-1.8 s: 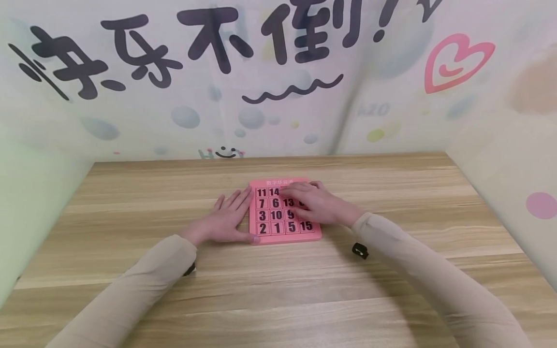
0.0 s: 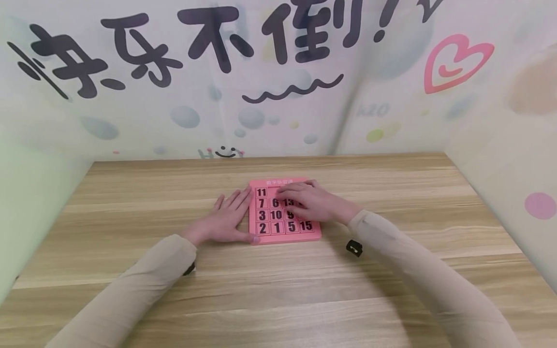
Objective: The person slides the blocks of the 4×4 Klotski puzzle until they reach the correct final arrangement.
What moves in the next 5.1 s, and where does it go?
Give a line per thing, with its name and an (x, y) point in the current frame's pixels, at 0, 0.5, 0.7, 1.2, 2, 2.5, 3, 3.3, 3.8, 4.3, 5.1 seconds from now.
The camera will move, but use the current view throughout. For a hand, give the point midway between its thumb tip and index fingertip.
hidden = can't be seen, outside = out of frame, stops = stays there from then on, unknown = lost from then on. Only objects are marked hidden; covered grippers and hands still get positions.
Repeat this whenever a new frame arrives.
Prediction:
pink number 11 tile: (261, 192) (261, 191) (262, 191) (274, 191) stops
pink number 7 tile: (261, 203) (261, 203) (261, 203) (261, 203) (262, 202) (261, 193) stops
pink number 3 tile: (262, 216) (262, 216) (262, 216) (262, 216) (262, 216) (262, 216) (262, 216) (262, 216) (262, 211) (261, 203) (262, 203)
right hand: (280, 203) (263, 202) (263, 202) (281, 201) (266, 216) (267, 207) (271, 217) (273, 227) (271, 223) (271, 217) (275, 240)

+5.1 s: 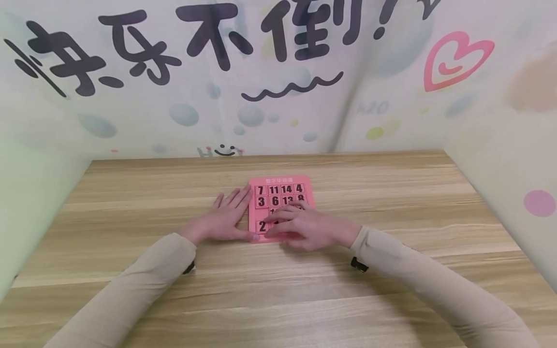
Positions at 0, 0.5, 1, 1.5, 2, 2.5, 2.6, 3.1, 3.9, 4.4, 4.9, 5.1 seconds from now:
pink number 2 tile: (262, 226) (261, 213) stops
pink number 1 tile: (277, 226) (277, 226) (277, 226) (276, 226) (262, 227) stops
pink number 5 tile: (291, 225) (291, 225) (291, 225) (291, 225) (291, 225) (291, 225) (291, 225) (290, 225) (277, 226) stops
pink number 9 tile: (290, 212) (290, 212) (290, 212) (290, 212) (290, 212) (290, 212) (290, 212) (290, 212) (290, 213) (291, 222) stops
right hand: (274, 238) (273, 225) (283, 231) (289, 235) (277, 239) (290, 237) (294, 236) (301, 235) (294, 225) (294, 229) (293, 219) (293, 212)

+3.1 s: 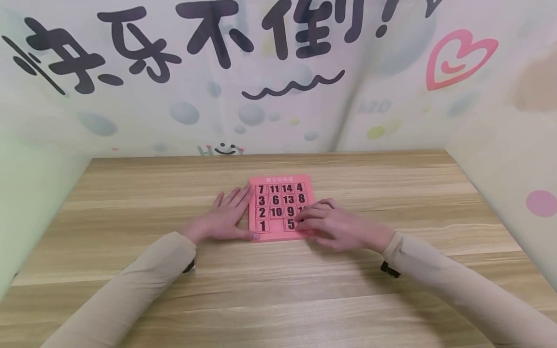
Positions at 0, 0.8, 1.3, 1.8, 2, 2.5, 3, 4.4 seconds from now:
pink number 13 tile: (288, 199) (288, 199) (288, 199) (288, 199) (288, 200) (290, 212) stops
pink number 14 tile: (287, 189) (287, 189) (287, 189) (287, 189) (287, 189) (287, 189) (287, 189) (288, 200)
pink number 5 tile: (291, 224) (277, 225) stops
pink number 9 tile: (290, 211) (291, 212) (292, 221) stops
right hand: (302, 234) (294, 225) (295, 229) (294, 219) (293, 211) (292, 215) (290, 201) (281, 199)

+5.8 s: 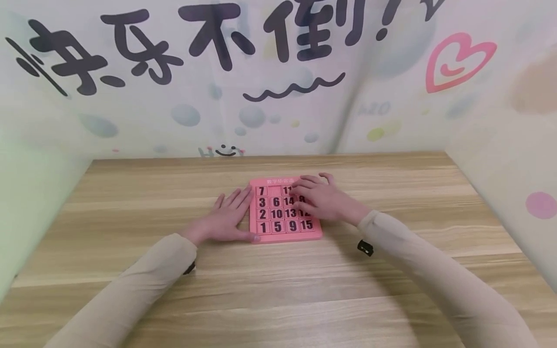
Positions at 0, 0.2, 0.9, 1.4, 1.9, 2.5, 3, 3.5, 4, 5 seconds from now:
pink number 7 tile: (261, 191) (261, 191) (264, 190) (275, 190) stops
pink number 2 tile: (263, 215) (263, 215) (263, 215) (263, 215) (263, 215) (263, 215) (263, 214) (263, 202) stops
pink number 1 tile: (263, 227) (263, 227) (263, 227) (263, 227) (263, 227) (263, 227) (263, 227) (263, 227) (263, 226) (263, 214)
right hand: (289, 199) (286, 199) (266, 202) (273, 208) (266, 212) (268, 220) (271, 227) (270, 216) (272, 238) (282, 231)

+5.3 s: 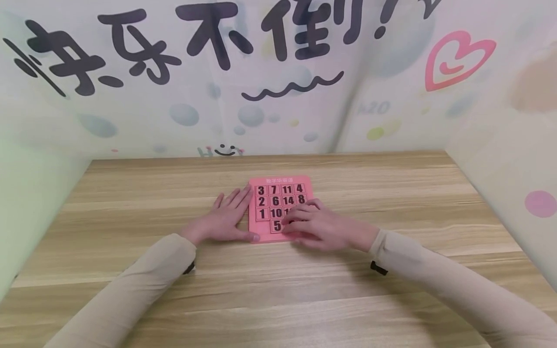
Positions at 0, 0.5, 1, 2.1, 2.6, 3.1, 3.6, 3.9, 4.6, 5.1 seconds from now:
pink number 13 tile: (289, 213) (289, 213) (289, 213) (290, 212) (292, 223) stops
pink number 14 tile: (288, 200) (288, 200) (288, 200) (288, 200) (288, 200) (288, 201) (288, 201) (289, 202) (290, 212) (290, 212)
pink number 5 tile: (277, 226) (263, 227) stops
pink number 9 tile: (292, 227) (292, 226) (292, 225) (278, 226) stops
right hand: (287, 236) (277, 239) (296, 232) (289, 225) (291, 228) (292, 213) (287, 207) (287, 207) (289, 204) (286, 196)

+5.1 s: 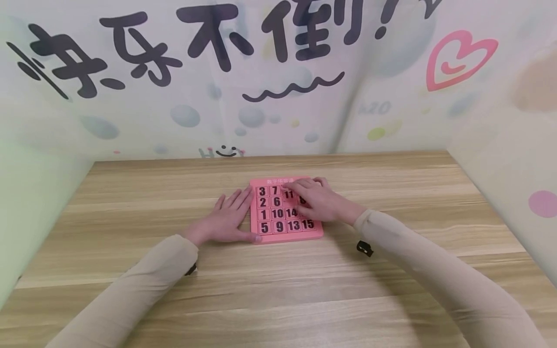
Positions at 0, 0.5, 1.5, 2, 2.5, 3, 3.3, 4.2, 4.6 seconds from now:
pink number 7 tile: (275, 190) (275, 191) hidden hidden hidden hidden (287, 189) stops
pink number 3 tile: (262, 191) (262, 191) (262, 191) (269, 190) (274, 191) stops
pink number 1 tile: (264, 215) (264, 215) (264, 215) (264, 215) (264, 215) (264, 215) (263, 215) (263, 202) (263, 203)
right hand: (287, 197) (282, 198) (272, 201) (268, 202) (268, 212) (266, 205) (267, 218) (270, 219) (274, 236)

